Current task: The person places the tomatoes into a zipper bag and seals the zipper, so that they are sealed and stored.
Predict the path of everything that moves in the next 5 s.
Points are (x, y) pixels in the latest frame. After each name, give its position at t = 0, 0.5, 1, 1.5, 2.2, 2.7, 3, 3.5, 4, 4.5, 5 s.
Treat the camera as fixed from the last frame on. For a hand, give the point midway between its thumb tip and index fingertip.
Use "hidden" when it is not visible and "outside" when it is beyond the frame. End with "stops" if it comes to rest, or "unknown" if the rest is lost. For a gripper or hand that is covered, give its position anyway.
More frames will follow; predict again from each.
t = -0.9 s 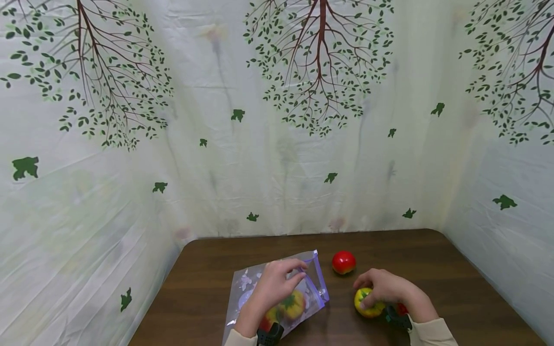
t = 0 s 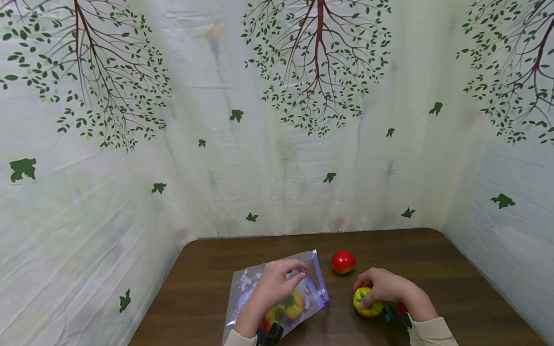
yellow-red tomato with green stem: (368, 302) (368, 299) (365, 291) (362, 285) (352, 279) (343, 279) (339, 279) (330, 284) (321, 288) (313, 292) (308, 296)
right hand: (350, 297) (352, 294) (350, 286) (347, 280) (338, 272) (330, 272) (326, 273) (318, 277) (310, 282) (304, 285) (298, 286)

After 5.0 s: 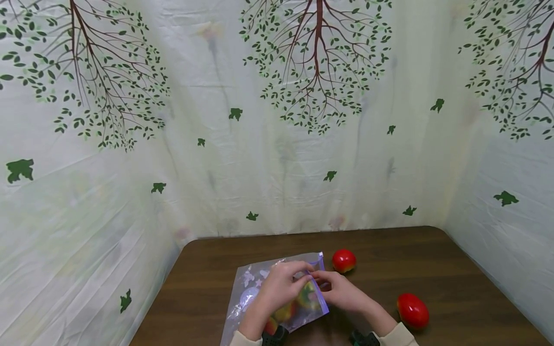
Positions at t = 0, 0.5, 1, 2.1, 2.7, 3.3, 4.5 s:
yellow-red tomato with green stem: (308, 295) (302, 301) (298, 314) (298, 299) stops
right hand: (299, 285) (296, 291) (299, 299) (316, 274) (329, 262) (332, 259) (336, 267)

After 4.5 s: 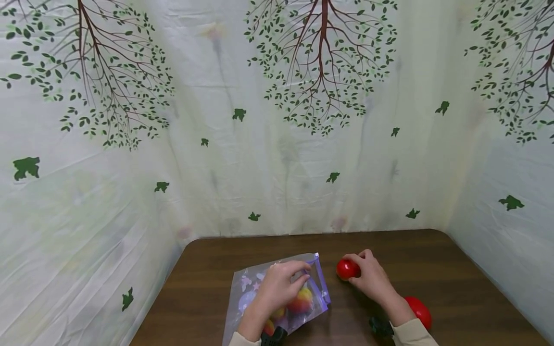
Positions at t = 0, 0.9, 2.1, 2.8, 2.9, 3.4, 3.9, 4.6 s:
red tomato with yellow patch: (349, 270) (351, 270) (350, 274) (348, 267) (347, 267) (339, 269) (333, 275) (323, 284)
right hand: (337, 269) (342, 271) (339, 272) (336, 263) (335, 263) (328, 266) (323, 270) (313, 278)

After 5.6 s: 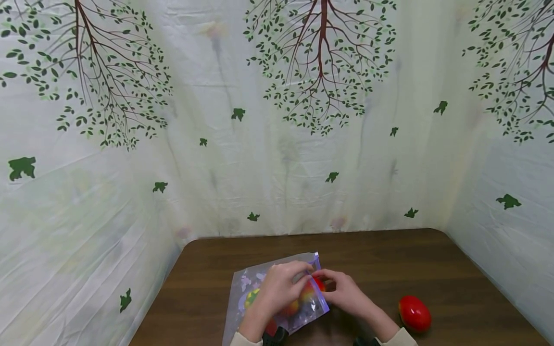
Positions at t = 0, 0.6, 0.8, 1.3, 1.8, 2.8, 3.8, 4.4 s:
yellow-red tomato with green stem: (288, 305) (285, 309) (284, 311) (281, 314) (272, 316) (273, 311) stops
red tomato with yellow patch: (313, 290) (307, 301) (306, 302) (306, 305) (298, 314) (298, 310) stops
red and yellow tomato: (265, 326) hidden hidden hidden (245, 324) stops
right hand: (304, 284) (302, 287) (303, 287) (304, 291) (303, 299) (310, 289) (336, 281) (364, 280)

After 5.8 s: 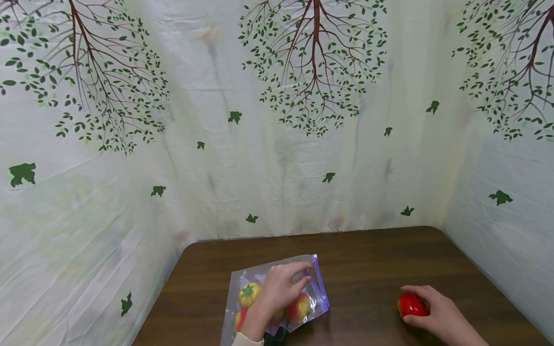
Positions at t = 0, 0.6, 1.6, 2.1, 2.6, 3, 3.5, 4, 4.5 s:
glossy red tomato: (412, 309) (412, 309) (411, 308) (411, 305) (410, 300) (407, 297) (403, 292) (397, 287) (391, 282)
right hand: (393, 303) (393, 308) (392, 305) (392, 303) (393, 297) (390, 294) (386, 289) (381, 283) (375, 279)

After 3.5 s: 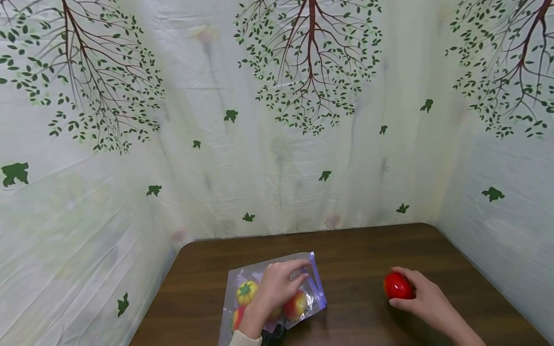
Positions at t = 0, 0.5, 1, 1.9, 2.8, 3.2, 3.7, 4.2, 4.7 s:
glossy red tomato: (398, 287) (393, 282) (386, 278) (374, 270) (356, 264) (349, 262) (339, 259) (329, 259) (326, 262)
right hand: (382, 285) (377, 280) (371, 276) (359, 268) (342, 262) (335, 260) (326, 257) (317, 258) (315, 261)

